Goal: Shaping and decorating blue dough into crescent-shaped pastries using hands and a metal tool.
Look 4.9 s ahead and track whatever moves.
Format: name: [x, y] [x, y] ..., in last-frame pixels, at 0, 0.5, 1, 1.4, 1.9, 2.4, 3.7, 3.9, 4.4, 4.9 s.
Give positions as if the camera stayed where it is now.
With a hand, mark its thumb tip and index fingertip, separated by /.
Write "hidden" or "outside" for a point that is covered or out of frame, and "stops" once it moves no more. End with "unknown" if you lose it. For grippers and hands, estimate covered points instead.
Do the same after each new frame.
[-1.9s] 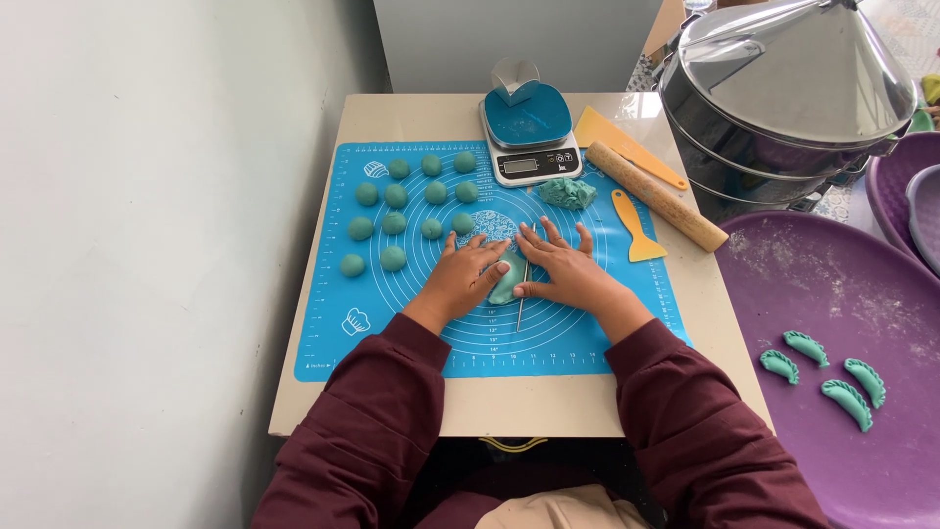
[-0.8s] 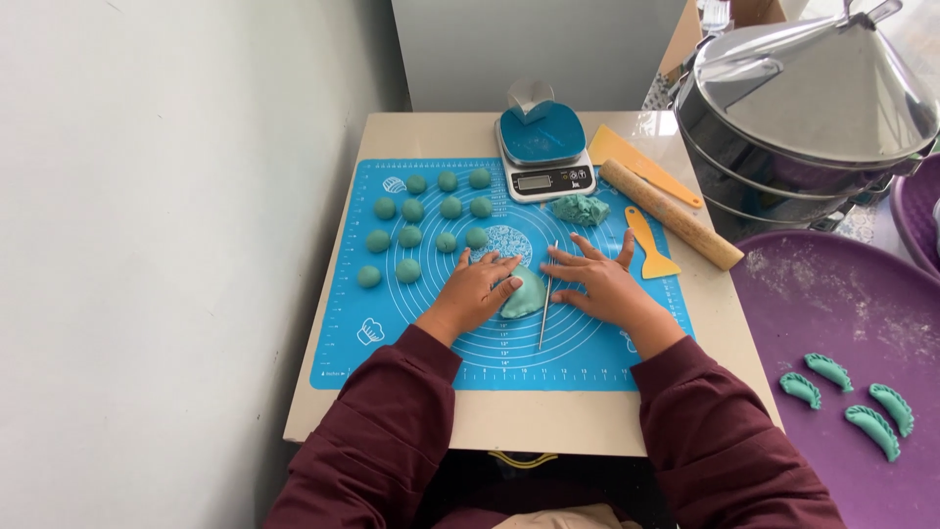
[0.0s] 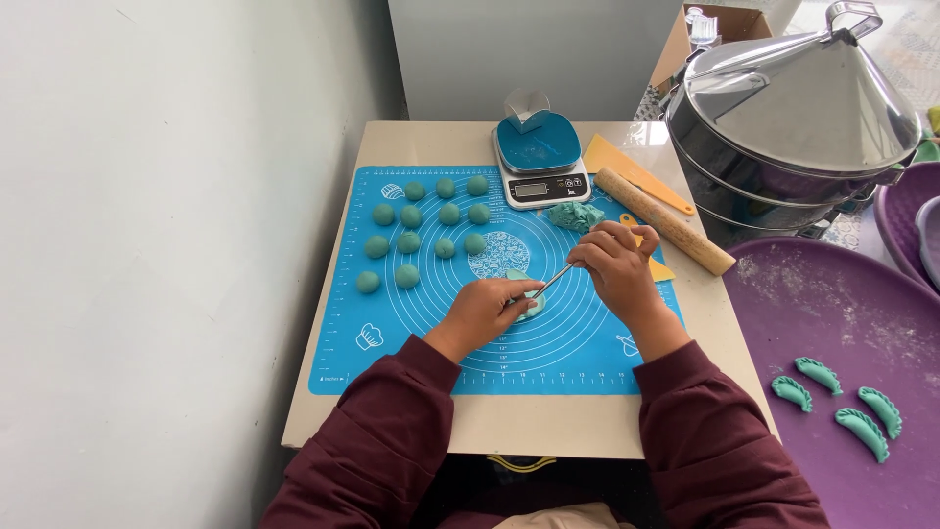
thin metal rod tool: [560, 275] [558, 251] [535, 312] [534, 314] [535, 303] [538, 304] [534, 297] [537, 298] [539, 304] [537, 307]
left hand: [530, 297]/[542, 283] [543, 312]/[542, 302] [510, 339]/[500, 305] [520, 352]/[502, 315] [534, 364]/[506, 324] [541, 361]/[508, 323] [542, 375]/[535, 345] [543, 377]/[538, 347] [543, 379]/[537, 344] [534, 351]/[504, 312]
right hand: [572, 256]/[575, 255] [571, 261]/[547, 259] [542, 311]/[535, 312] [544, 319]/[536, 323] [545, 291]/[539, 300] [546, 304]/[538, 310] [546, 289]/[543, 293] [556, 288]/[547, 298] [553, 283]/[550, 292] [553, 299]/[550, 309]

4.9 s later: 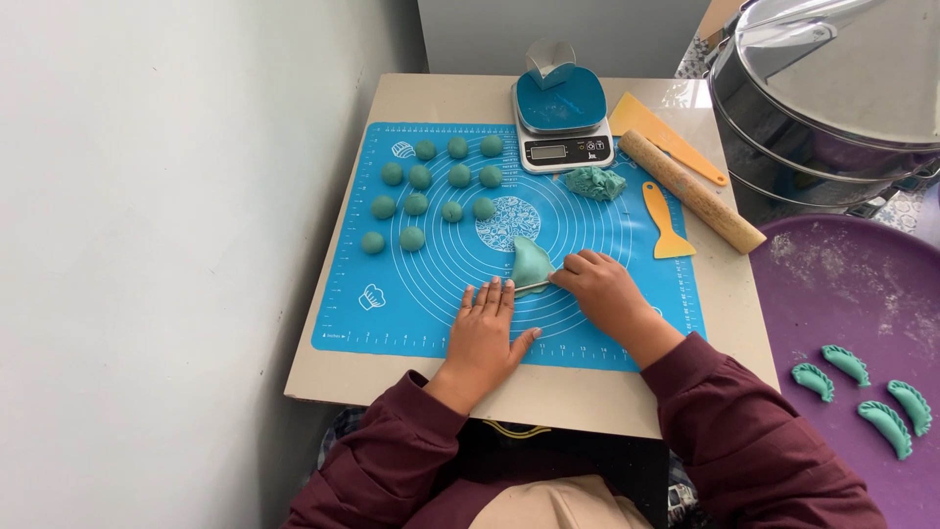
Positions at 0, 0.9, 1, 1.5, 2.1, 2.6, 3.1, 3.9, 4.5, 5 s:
blue crescent-shaped dough pastry: [532, 264] [532, 264] [532, 264] [532, 264] [536, 268] [537, 268] [554, 264] [556, 270] [555, 275] [553, 277]
thin metal rod tool: [548, 282] [556, 261] [558, 257] [563, 261] [588, 247] [589, 246] [582, 242] stops
left hand: [541, 328]/[513, 286] [540, 284]/[523, 228] [535, 272]/[526, 228] [542, 270]/[530, 230] [548, 276]/[514, 259] [536, 274]/[525, 254] [554, 279]/[556, 251] [564, 292]/[562, 272] [563, 295]/[564, 282] [560, 295]/[563, 285]
right hand: [566, 275]/[562, 285] [573, 266]/[571, 272] [573, 263]/[570, 269] [563, 265]/[569, 268] [589, 248]/[592, 239] [589, 248]/[590, 241] [579, 251]/[566, 257] [574, 260]/[572, 267] [578, 258]/[575, 268] [572, 263]/[571, 269]

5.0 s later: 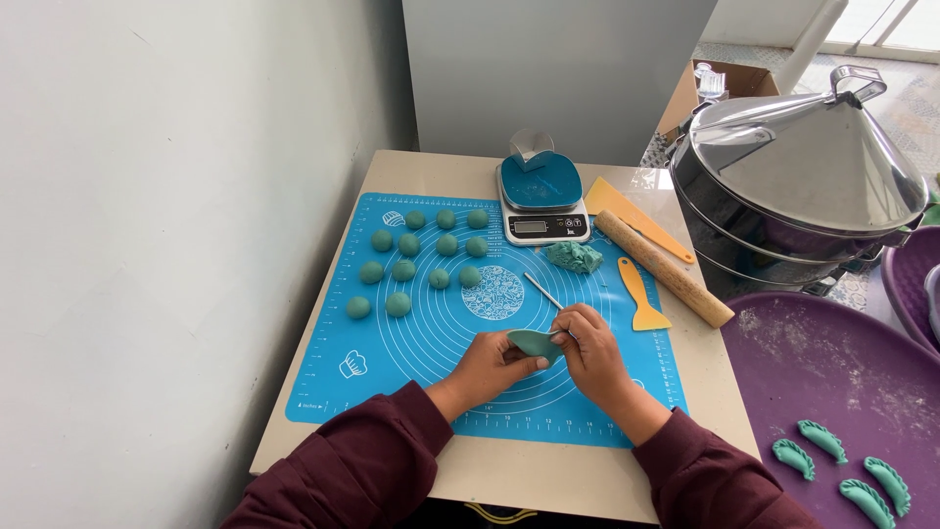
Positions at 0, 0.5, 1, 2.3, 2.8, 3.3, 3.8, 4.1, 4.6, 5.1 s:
blue crescent-shaped dough pastry: [535, 344] [540, 353] [544, 362] [548, 385] [544, 382] [538, 351] [518, 341] stops
left hand: [542, 362]/[544, 352] [547, 369]/[547, 364] [550, 373]/[546, 373] [553, 388]/[553, 384] [544, 376]/[545, 372] [540, 361]/[538, 352] [510, 325]/[517, 337] [520, 341]/[520, 338] stops
right hand: [553, 330]/[552, 336] [553, 331]/[549, 337] [548, 333]/[538, 332] [543, 339]/[550, 358] [548, 338]/[539, 342] [550, 322]/[540, 320] [522, 296]/[512, 305] [521, 307]/[517, 310] stops

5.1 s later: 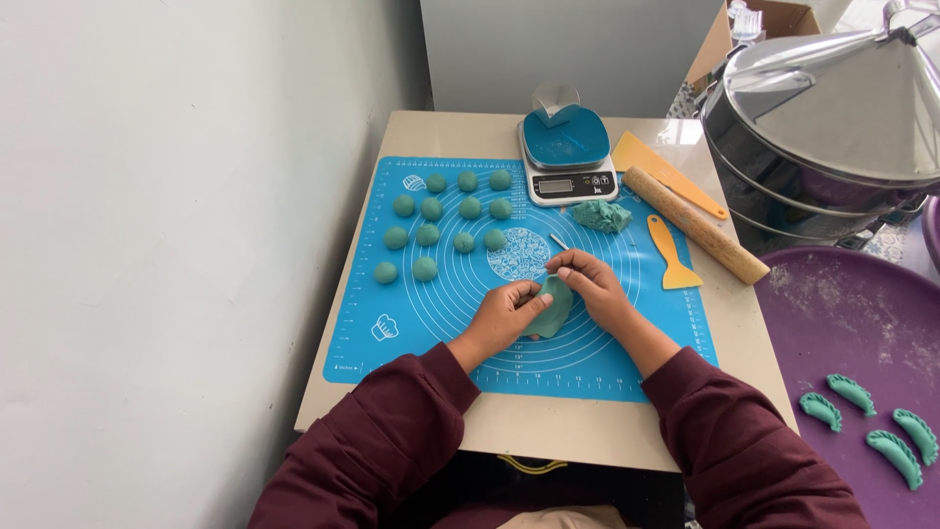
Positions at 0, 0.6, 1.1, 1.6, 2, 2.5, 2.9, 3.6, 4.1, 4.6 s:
blue crescent-shaped dough pastry: [551, 306] [549, 302] [548, 304] [547, 300] [546, 303] [542, 298] [541, 296] [539, 299] [537, 298] [533, 291]
left hand: [550, 296]/[554, 300] [548, 297]/[548, 298] [547, 298]/[549, 298] [545, 294]/[547, 294] [545, 293]/[548, 281] [539, 289]/[544, 277] [543, 290]/[546, 277] [543, 287]/[546, 279] [539, 284]/[539, 288] [540, 286]/[541, 288]

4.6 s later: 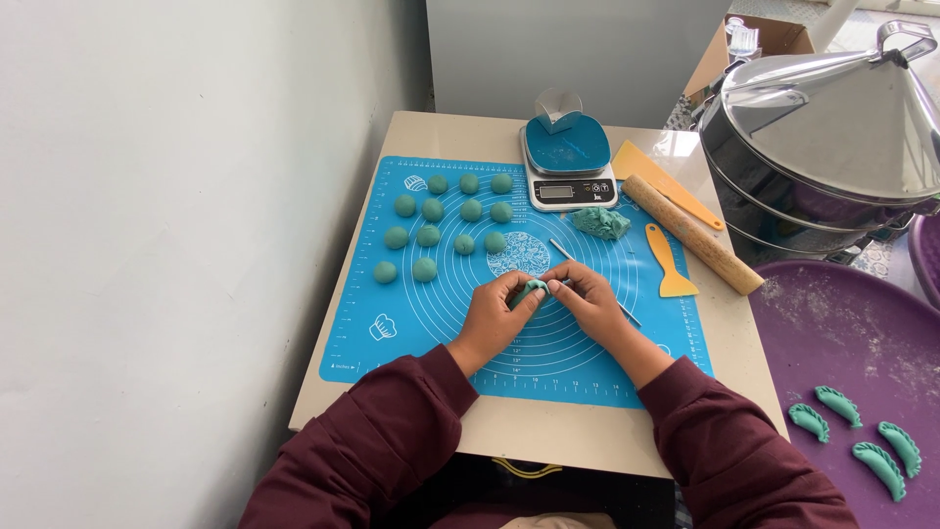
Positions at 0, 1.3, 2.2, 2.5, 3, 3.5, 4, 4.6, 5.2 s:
left hand: [539, 289]/[540, 292] [542, 292]/[541, 292] [541, 293]/[548, 283] [539, 291]/[545, 281] stops

